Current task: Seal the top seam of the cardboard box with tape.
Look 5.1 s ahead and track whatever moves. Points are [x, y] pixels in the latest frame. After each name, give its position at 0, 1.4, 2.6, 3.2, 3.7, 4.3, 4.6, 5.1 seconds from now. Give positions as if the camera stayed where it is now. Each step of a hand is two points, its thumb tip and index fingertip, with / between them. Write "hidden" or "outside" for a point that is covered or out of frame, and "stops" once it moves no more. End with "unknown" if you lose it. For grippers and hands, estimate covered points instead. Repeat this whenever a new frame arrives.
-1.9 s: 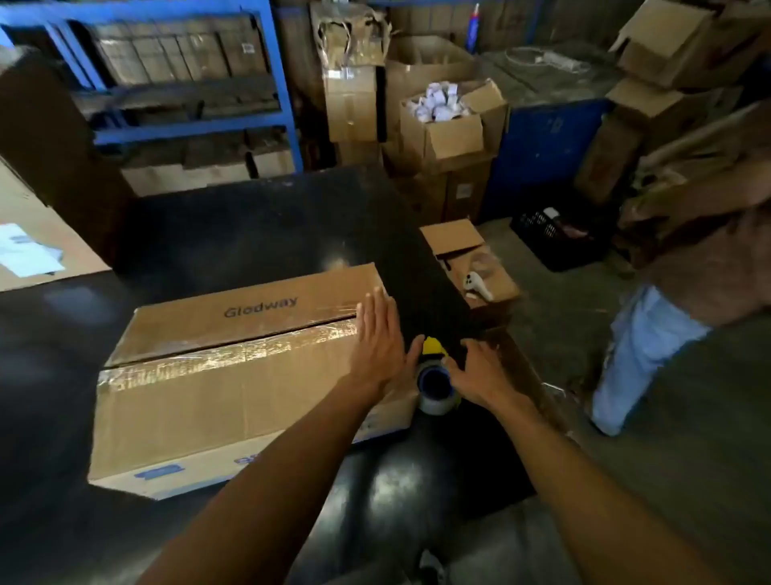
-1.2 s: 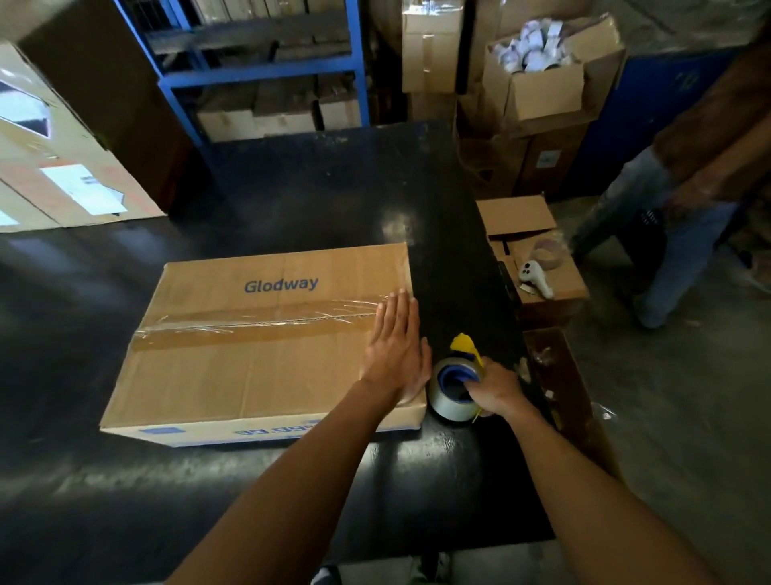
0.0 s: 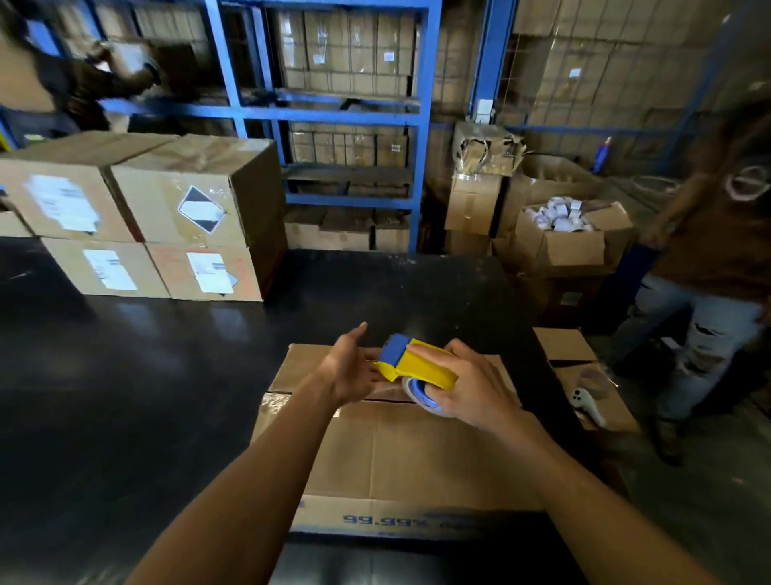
yellow and blue tape dispenser: [418, 372] [360, 384] [333, 393] [342, 395] [367, 400] [403, 401] [403, 402] [476, 401]
left hand: [371, 327]/[398, 356] [258, 378]/[273, 381] [254, 410]/[238, 409] [301, 398]/[290, 374] [299, 404]/[289, 375] [375, 415]/[362, 385] [379, 421]/[360, 384] [381, 424]/[363, 383]
right hand: [427, 386]/[417, 347] [358, 397]/[346, 360] [331, 404]/[325, 374] [334, 400]/[323, 385] [364, 405]/[345, 388] [392, 404]/[372, 386] [395, 406]/[374, 385] [469, 408]/[443, 391]

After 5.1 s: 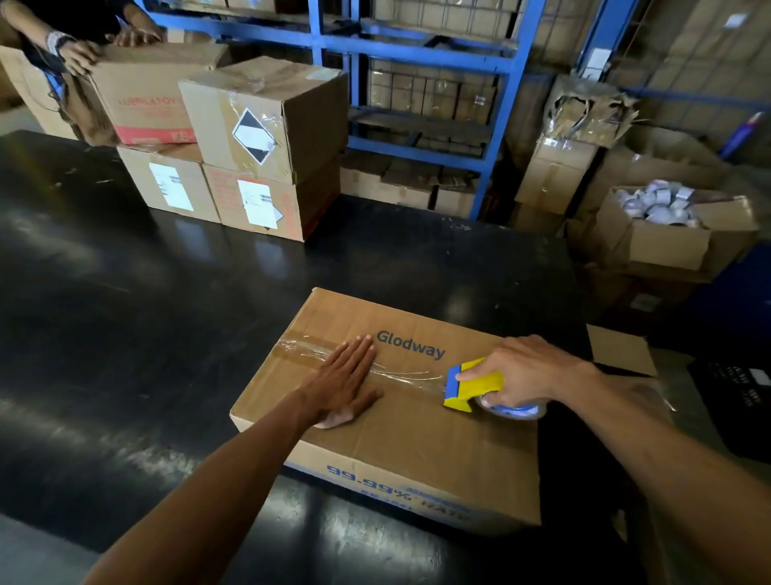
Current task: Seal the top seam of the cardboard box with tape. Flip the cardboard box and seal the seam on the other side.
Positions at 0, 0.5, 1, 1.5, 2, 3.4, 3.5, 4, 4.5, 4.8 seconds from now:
Glodway cardboard box: [392, 408] [392, 408] [392, 408] [392, 408] [392, 408] [387, 393] [397, 400] [417, 420] [425, 417] [423, 429]
yellow and blue tape dispenser: [488, 388] [490, 390] [527, 399] [547, 405] [611, 426] [550, 402] [530, 405] [478, 510] [506, 524] [509, 528]
left hand: [382, 388]/[374, 342] [461, 425]/[445, 364] [460, 427]/[445, 365] [524, 455]/[496, 379] [524, 456]/[496, 380] [506, 486]/[499, 415] [475, 510]/[490, 438] [390, 525]/[441, 494] [428, 525]/[463, 473] [458, 481]/[461, 471]
right hand: [478, 395]/[455, 370] [473, 397]/[455, 369] [515, 406]/[497, 376] [536, 412]/[515, 382] [604, 440]/[577, 400] [542, 388]/[551, 357] [520, 389]/[530, 360] [464, 486]/[482, 442] [497, 501]/[514, 458] [500, 516]/[516, 461]

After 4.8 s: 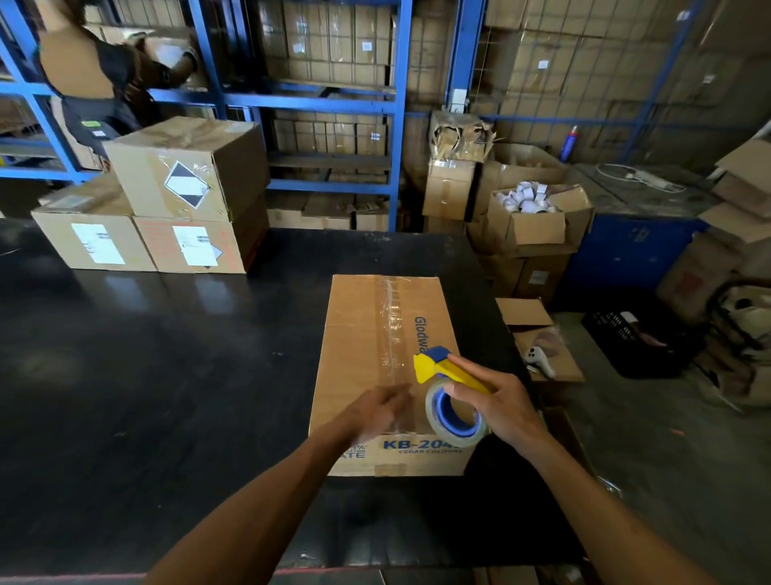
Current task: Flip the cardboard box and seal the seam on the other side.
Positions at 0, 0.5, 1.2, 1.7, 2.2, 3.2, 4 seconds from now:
yellow and blue tape dispenser: [452, 393] [412, 389] [386, 420] [368, 430] [364, 429] [366, 432] [429, 429]
left hand: [416, 388]/[418, 390] [372, 359]/[379, 366] [319, 413]/[303, 397] [310, 425]/[300, 415] [302, 441]/[288, 414] [326, 438]/[334, 414] [390, 434]/[395, 401]
right hand: [444, 385]/[447, 355] [408, 407]/[407, 365] [389, 445]/[370, 407] [369, 446]/[346, 420] [365, 445]/[345, 419] [365, 457]/[346, 424] [430, 447]/[409, 419]

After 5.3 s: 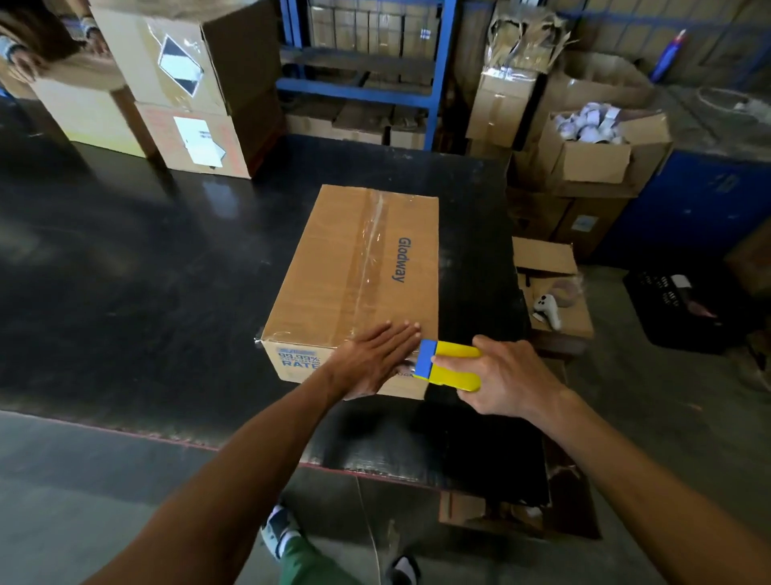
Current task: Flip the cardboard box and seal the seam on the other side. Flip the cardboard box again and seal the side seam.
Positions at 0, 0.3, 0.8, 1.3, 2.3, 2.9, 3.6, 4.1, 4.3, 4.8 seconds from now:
Glodway cardboard box: [359, 287] [359, 287] [359, 287] [359, 287] [351, 292] [311, 276] [303, 260] [333, 256] [341, 262] [347, 268]
yellow and blue tape dispenser: [451, 365] [483, 363] [467, 387] [486, 360] [444, 300] [407, 265] [423, 270] [407, 260] [408, 263] [417, 278]
left hand: [402, 366]/[414, 333] [402, 360]/[414, 333] [418, 370]/[427, 335] [446, 331]/[400, 296] [315, 365]/[306, 286] [253, 308]/[287, 257] [406, 322]/[364, 267] [365, 333]/[369, 273] [352, 321]/[369, 286] [331, 328]/[360, 293]
right hand: [454, 388]/[431, 352] [498, 397]/[466, 356] [476, 424]/[458, 392] [483, 377]/[472, 345] [433, 286]/[443, 265] [397, 250]/[417, 236] [412, 247]/[445, 239] [399, 242]/[423, 229] [400, 249]/[420, 232] [408, 262]/[426, 243]

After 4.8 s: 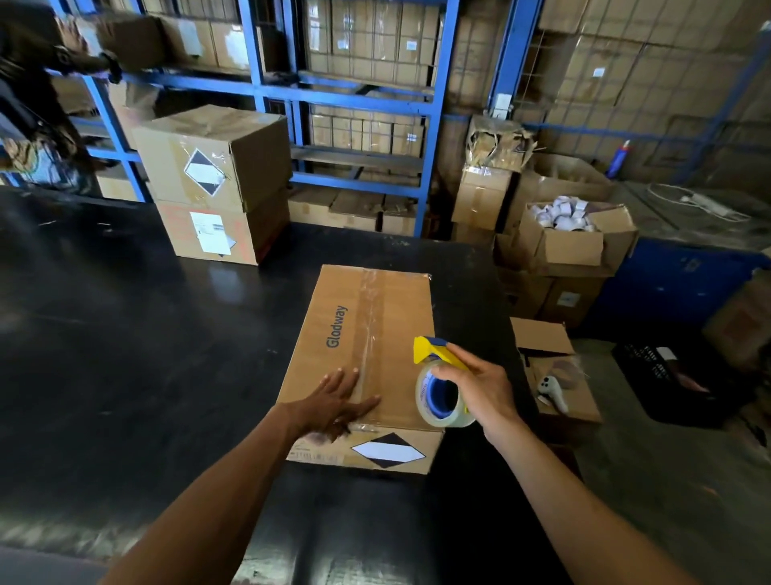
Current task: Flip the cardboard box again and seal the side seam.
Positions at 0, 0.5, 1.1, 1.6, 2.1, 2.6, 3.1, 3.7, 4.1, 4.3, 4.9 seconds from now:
yellow and blue tape dispenser: [442, 381] [407, 389] [303, 430] [313, 425] [328, 420] [324, 416] [325, 414] [391, 420] [398, 415] [401, 418] [433, 422]
left hand: [348, 429]/[383, 395] [331, 372]/[357, 391] [304, 417]/[307, 414] [266, 412]/[269, 410] [275, 410]/[276, 406] [247, 389]/[235, 365] [314, 426]/[326, 393] [315, 425]/[325, 391] [369, 427]/[382, 390] [371, 429]/[377, 390] [371, 428]/[376, 389]
right hand: [433, 367]/[447, 345] [415, 408]/[419, 365] [333, 460]/[318, 411] [353, 455]/[340, 416] [364, 473]/[344, 427] [349, 442]/[335, 409] [349, 445]/[332, 411] [428, 475]/[399, 431] [408, 436]/[384, 407] [408, 436]/[384, 408] [442, 447]/[417, 411]

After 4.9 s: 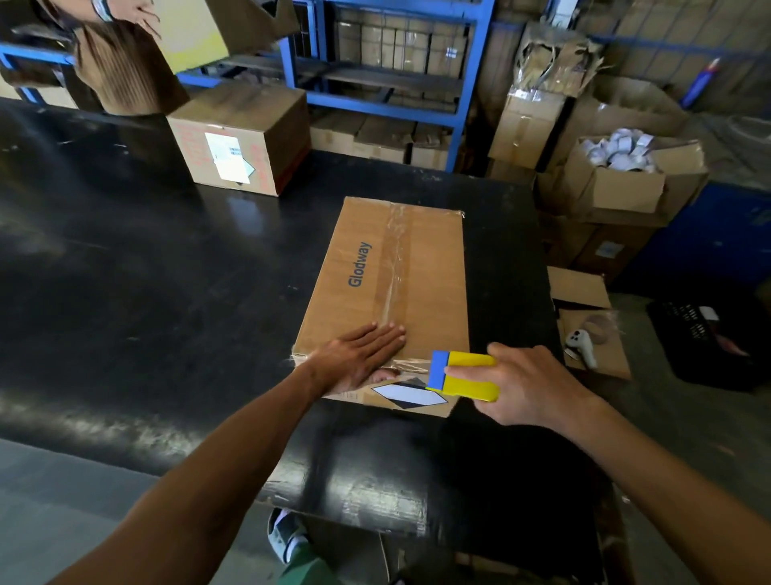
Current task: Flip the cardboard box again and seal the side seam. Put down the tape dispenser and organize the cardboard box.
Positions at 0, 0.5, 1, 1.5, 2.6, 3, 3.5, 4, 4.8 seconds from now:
Glodway cardboard box: [388, 302] [388, 302] [388, 302] [388, 302] [388, 302] [388, 302] [383, 294] [392, 291] [378, 279]
yellow and blue tape dispenser: [465, 375] [488, 381] [502, 384] [504, 383] [513, 406] [515, 417] [508, 401] stops
left hand: [392, 372]/[399, 333] [436, 380]/[446, 344] [436, 380]/[444, 343] [437, 379]/[445, 343] [486, 367]/[456, 316] [487, 361]/[452, 313] [440, 372]/[392, 313] [331, 352]/[331, 288] [331, 301]/[320, 257]
right hand: [469, 399]/[444, 360] [492, 415]/[473, 376] [508, 421]/[486, 378] [512, 419]/[493, 384] [520, 394]/[524, 391] [516, 380]/[536, 378] [425, 316]/[432, 295] [410, 309]/[426, 286] [404, 294]/[432, 273]

